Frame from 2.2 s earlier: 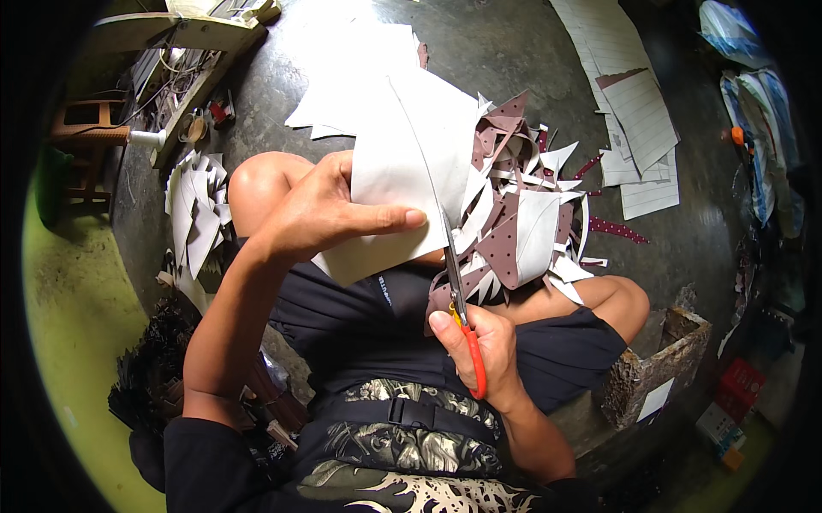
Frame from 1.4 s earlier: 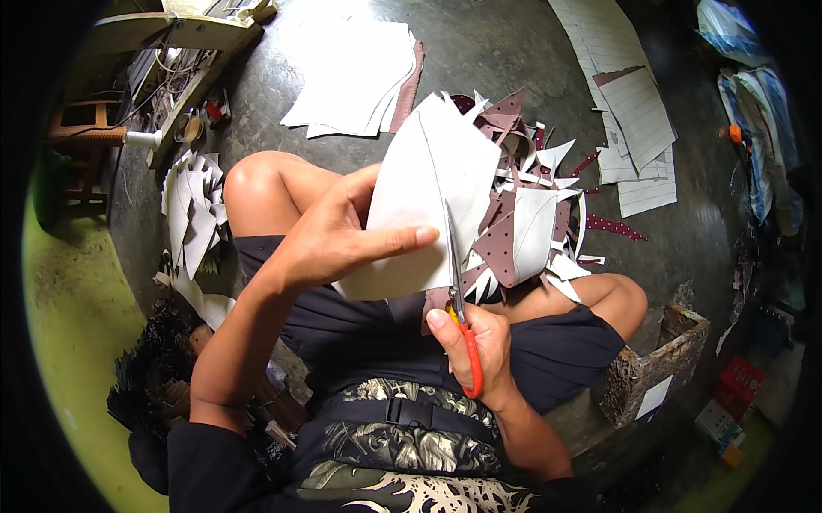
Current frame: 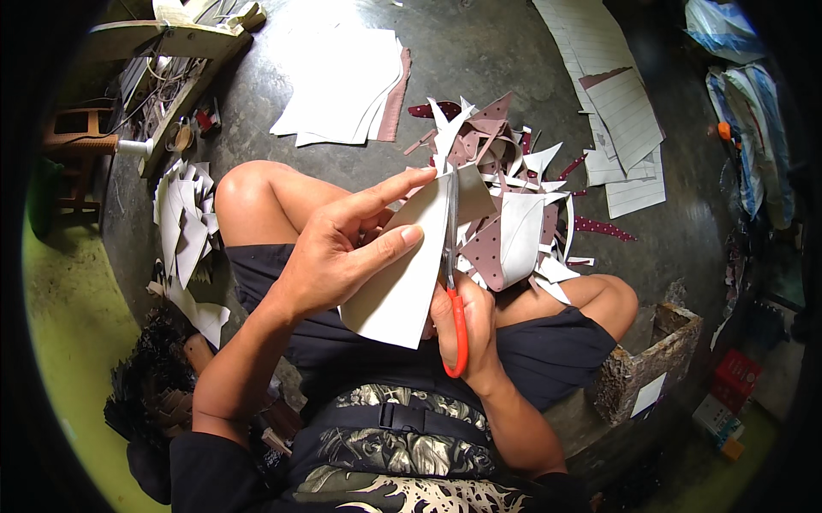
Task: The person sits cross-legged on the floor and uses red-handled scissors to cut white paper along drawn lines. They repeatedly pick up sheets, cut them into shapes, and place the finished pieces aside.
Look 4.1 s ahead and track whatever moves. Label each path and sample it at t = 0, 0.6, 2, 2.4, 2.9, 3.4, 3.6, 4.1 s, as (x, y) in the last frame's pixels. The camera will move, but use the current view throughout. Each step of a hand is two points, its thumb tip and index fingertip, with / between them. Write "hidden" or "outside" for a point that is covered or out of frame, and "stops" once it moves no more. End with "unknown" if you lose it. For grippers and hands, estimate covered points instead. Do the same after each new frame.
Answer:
red and yellow handled scissors: (451, 280) (557, 255) (642, 265) (692, 254) (669, 261) (724, 287) (739, 312) (764, 377)
small white paper pattern piece: (405, 269) (251, 223) hidden hidden hidden hidden hidden hidden
curved white paper pattern piece: (518, 236) (518, 236) (539, 272) (571, 209) (558, 210) (621, 225) (652, 228) (740, 272)
left hand: (416, 237)/(424, 175) (242, 197)/(241, 146) (480, 280)/(511, 233) (533, 251)/(539, 230) (520, 251)/(517, 241) (507, 280)/(523, 252) (506, 264)/(529, 242) (565, 236)/(561, 191)
right hand: (426, 283)/(423, 292) (518, 260)/(528, 277) (613, 279)/(604, 260) (665, 253)/(658, 233) (610, 232)/(634, 240) (660, 244)/(684, 257) (704, 257)/(715, 273) (767, 319)/(760, 332)

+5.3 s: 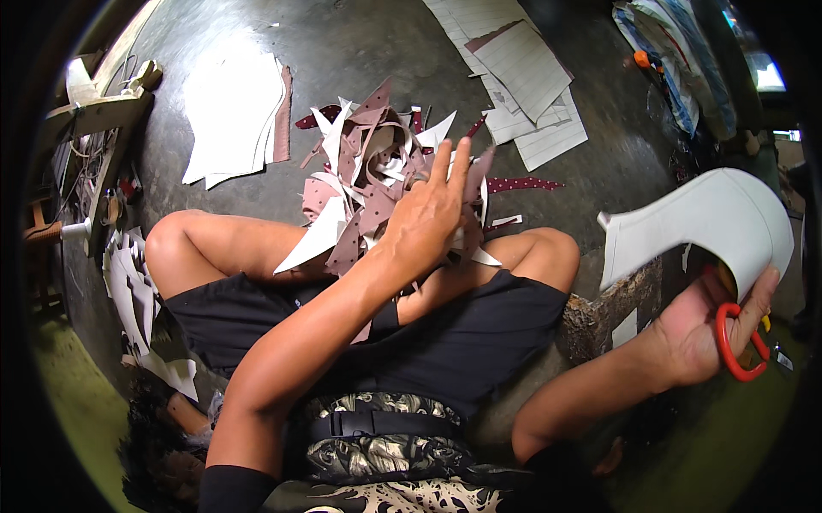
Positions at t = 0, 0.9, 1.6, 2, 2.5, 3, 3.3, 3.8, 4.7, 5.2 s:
red and yellow handled scissors: (758, 340) (406, 278) (373, 326) (380, 326) (377, 323) (378, 318) (377, 319) (371, 312) (384, 304) (378, 324)
curved white paper pattern piece: (713, 221) (269, 195) (270, 194) (269, 194) (289, 212) (292, 221) (297, 223) (290, 228) (299, 229) (292, 220)
left hand: (460, 207)/(462, 164) (290, 226)/(282, 176) (293, 224)/(289, 185) (295, 234)/(292, 188) (318, 255)/(302, 192) (321, 254)/(315, 211) (322, 263)/(309, 202) (325, 251)/(318, 206) (317, 246)/(322, 213) (314, 254)/(318, 220)
right hand: (769, 277)/(773, 247) (378, 298)/(386, 300) (348, 352)/(371, 345) (352, 348)/(390, 361) (346, 340)/(367, 340) (345, 335)/(369, 336) (342, 336)/(363, 335) (346, 325)/(355, 327) (358, 319)/(366, 333) (351, 345)/(381, 347)

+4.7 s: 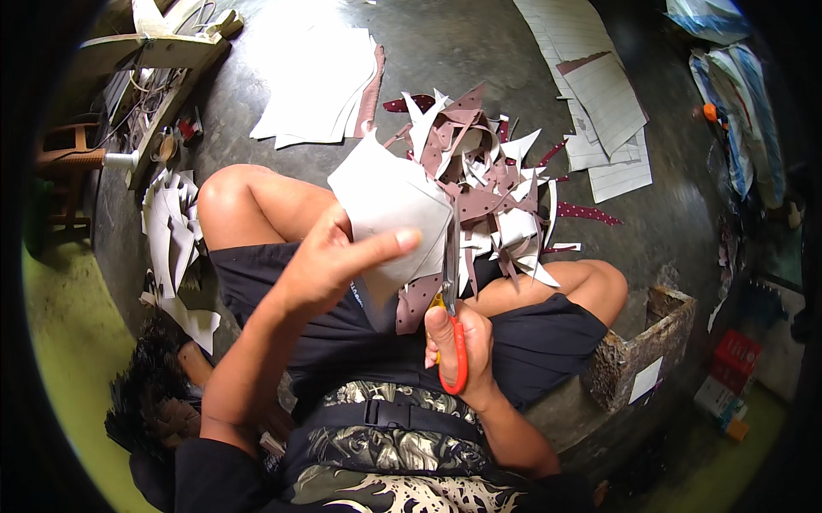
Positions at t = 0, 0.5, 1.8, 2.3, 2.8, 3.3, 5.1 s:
red and yellow handled scissors: (451, 303) (440, 321) (447, 322) (451, 325) (453, 357) (457, 379) (475, 312)
curved white paper pattern piece: (392, 212) (383, 200) (401, 218) (412, 219) (409, 236) (425, 264) (391, 291)
left hand: (411, 233)/(415, 201) (403, 240)/(409, 207) (417, 266)/(423, 229) (421, 243)/(427, 203) (426, 243)/(429, 199) (434, 243)/(437, 208) (429, 276)/(436, 258)
right hand: (425, 313)/(423, 328) (411, 337)/(434, 345) (415, 330)/(425, 336) (416, 327)/(425, 317) (410, 341)/(422, 339) (419, 330)/(428, 322) (452, 318)/(453, 336)

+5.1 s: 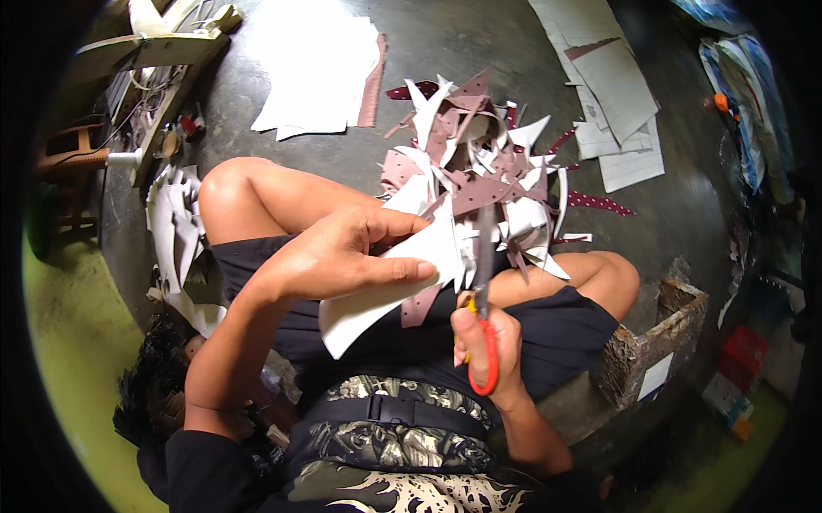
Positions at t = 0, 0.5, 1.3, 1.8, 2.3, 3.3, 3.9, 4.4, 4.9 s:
red and yellow handled scissors: (482, 305) (483, 291) (487, 299) (476, 294) (476, 297) (637, 252) (633, 262) (456, 321) (449, 310)
curved white paper pattern piece: (392, 285) (128, 196) hidden hidden hidden hidden hidden hidden hidden
large white sheet with drawn curves: (316, 72) (316, 72) (313, 67) (319, 67) (310, 54) (418, 267) (336, 192) (362, 146) (362, 152)
left hand: (431, 269)/(440, 250) (126, 177)/(131, 163) (311, 103)/(287, 93) (306, 96)/(286, 82) (282, 51)/(286, 48) (281, 146)/(360, 190) (326, 220)/(349, 183) (362, 201)/(359, 155) (364, 208)/(346, 141)
right hand: (457, 312)/(458, 330) (465, 297)/(459, 320) (465, 301)/(461, 318) (453, 302)/(456, 320) (450, 307)/(455, 320) (564, 283)/(590, 260) (592, 253)/(598, 250) (420, 347)/(440, 336) (409, 328)/(432, 319)

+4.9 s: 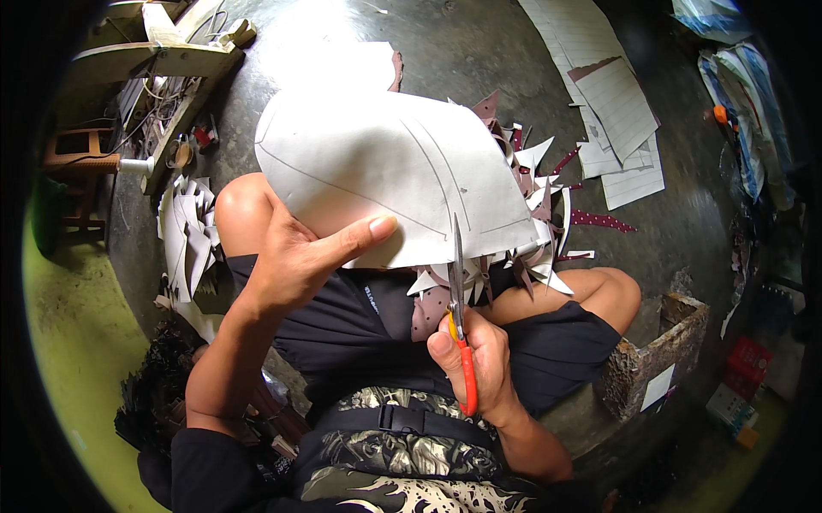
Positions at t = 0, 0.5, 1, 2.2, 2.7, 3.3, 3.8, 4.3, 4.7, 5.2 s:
large white sheet with drawn curves: (396, 180) (398, 184) (403, 202) (384, 201) (394, 215) (397, 223) (398, 234) (401, 230) stops
left hand: (384, 227)/(367, 163) (386, 228)/(375, 177) (395, 250)/(393, 196) (380, 264)/(383, 213) (387, 281)/(390, 228) (383, 291)/(391, 236) (358, 229)/(377, 193) (392, 263)/(400, 215) (401, 275)/(403, 212) (398, 278)/(408, 214)
right hand: (423, 340)/(443, 333) (425, 343)/(445, 348) (424, 335)/(439, 334) (428, 356)/(429, 361) (422, 345)/(428, 339) (424, 345)/(431, 350) (427, 348)/(448, 364) (425, 359)/(427, 351) (426, 346)/(434, 337) (428, 348)/(441, 346)

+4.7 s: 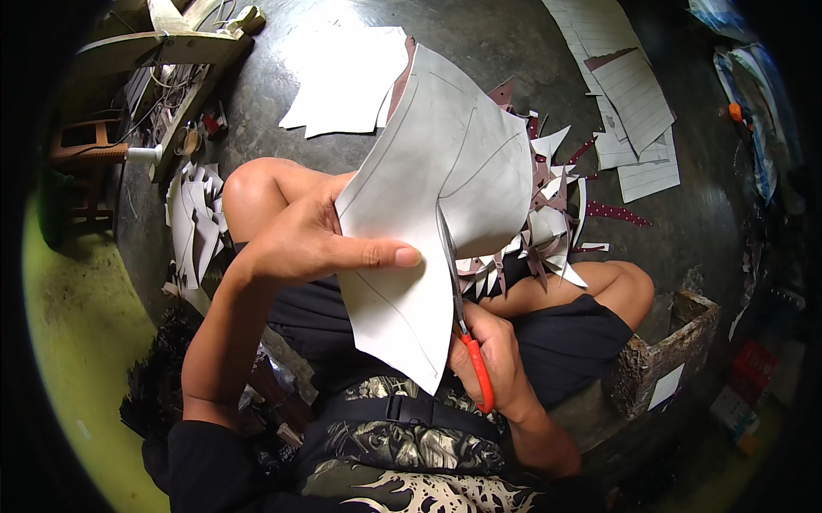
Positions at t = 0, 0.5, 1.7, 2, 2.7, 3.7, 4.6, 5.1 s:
red and yellow handled scissors: (461, 321) (466, 323) (459, 253) (452, 262) (459, 267) (453, 294) (539, 226) (587, 281)
large white sheet with drawn curves: (417, 215) (419, 218) (431, 234) (422, 247) (428, 252) (411, 278) (380, 253) (412, 232)
left hand: (413, 262)/(416, 197) (410, 266)/(421, 199) (436, 287)/(446, 235) (429, 251)/(433, 192) (442, 255)/(445, 189) (443, 257)/(457, 159) (395, 241)/(440, 191) (476, 259)/(479, 220)
right hand: (437, 337)/(445, 328) (439, 339)/(452, 337) (437, 346)/(431, 331) (430, 370)/(436, 342) (426, 356)/(429, 336) (418, 312)/(433, 312) (444, 238)/(471, 233) (504, 263)/(532, 268)

